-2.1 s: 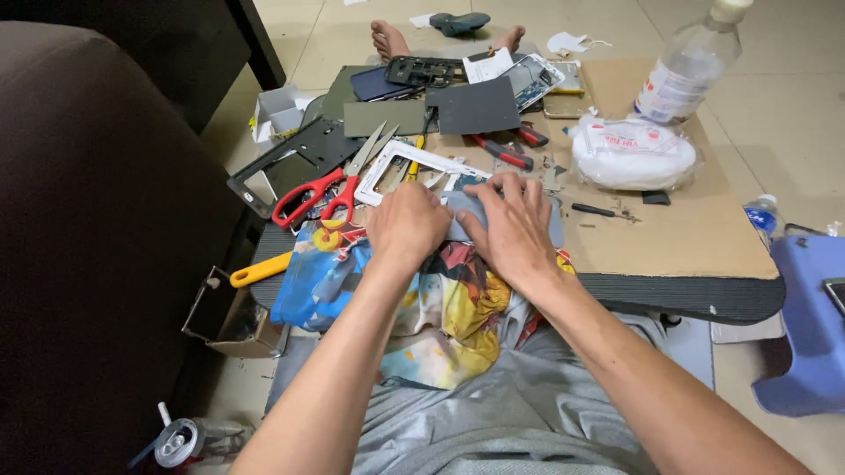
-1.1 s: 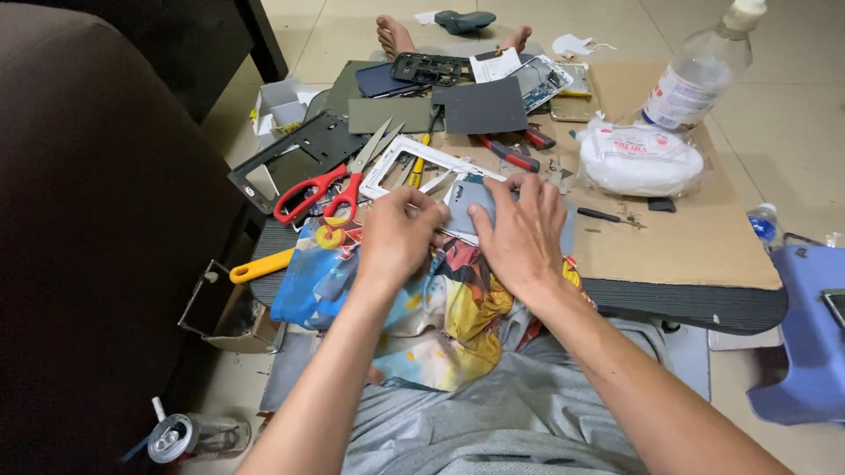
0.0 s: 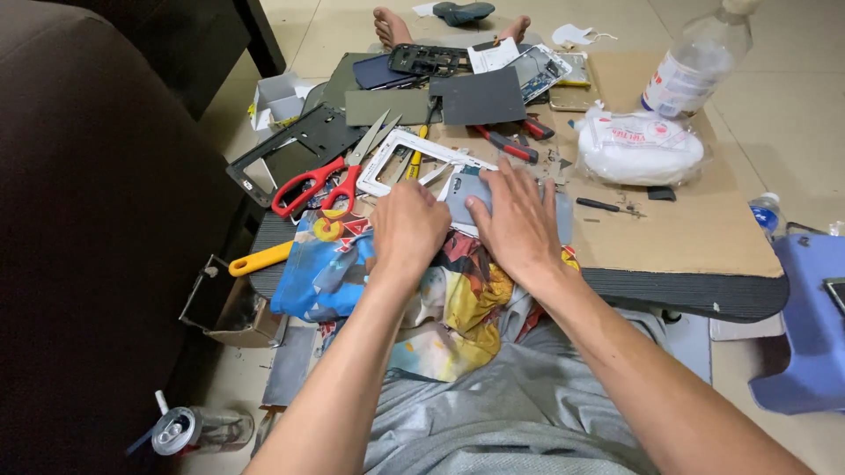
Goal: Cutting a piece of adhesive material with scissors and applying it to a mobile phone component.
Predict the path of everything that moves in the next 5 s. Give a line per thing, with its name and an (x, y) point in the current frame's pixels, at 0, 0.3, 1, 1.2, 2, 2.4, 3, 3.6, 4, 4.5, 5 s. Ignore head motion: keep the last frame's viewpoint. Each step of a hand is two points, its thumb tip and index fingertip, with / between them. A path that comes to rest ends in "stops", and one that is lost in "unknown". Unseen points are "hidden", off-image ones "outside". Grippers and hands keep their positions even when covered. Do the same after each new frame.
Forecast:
grey-blue phone back cover sheet: (508, 208) (509, 209) (509, 209) (508, 208) (505, 211) (507, 212) (507, 212) (506, 212) (505, 211) (510, 212) (522, 222)
left hand: (434, 206)/(433, 211) (436, 207)/(434, 214) (422, 205)/(421, 200) (422, 199)/(429, 196) (436, 213)/(439, 209) (434, 210)/(439, 213) (434, 197)/(437, 198) (429, 186)/(428, 190) (431, 183)/(427, 190) (440, 180)/(437, 185) (447, 228)/(445, 232)
right hand: (472, 195)/(483, 175) (471, 196)/(483, 175) (473, 196)/(485, 175) (472, 196)/(484, 175) (467, 196)/(479, 175) (467, 199)/(480, 176) (468, 198)/(478, 178) (468, 197)/(476, 176) (467, 199)/(474, 178) (473, 200)/(480, 180) (479, 226)/(494, 194)

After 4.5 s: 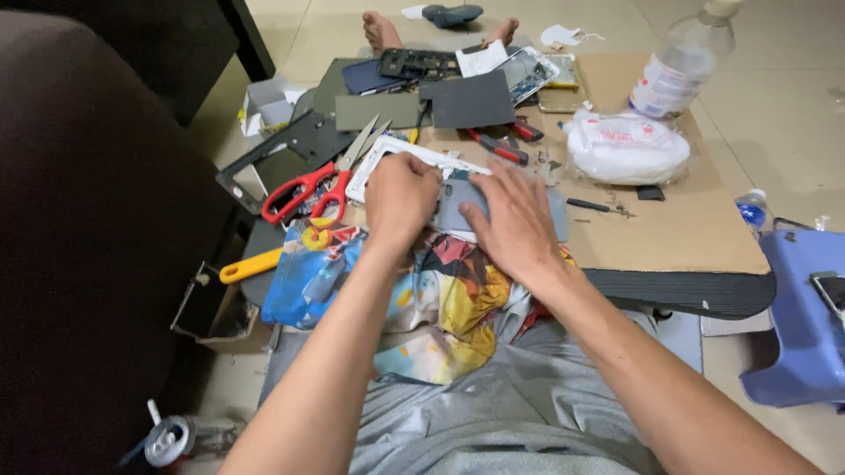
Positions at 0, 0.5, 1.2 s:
grey-blue phone back cover sheet: (503, 210) (515, 220) (515, 223)
left hand: (432, 177)/(429, 183) (440, 226)/(438, 230) (439, 220)/(438, 230)
right hand: (466, 198)/(473, 177) (472, 224)/(487, 191) (467, 229)/(484, 195)

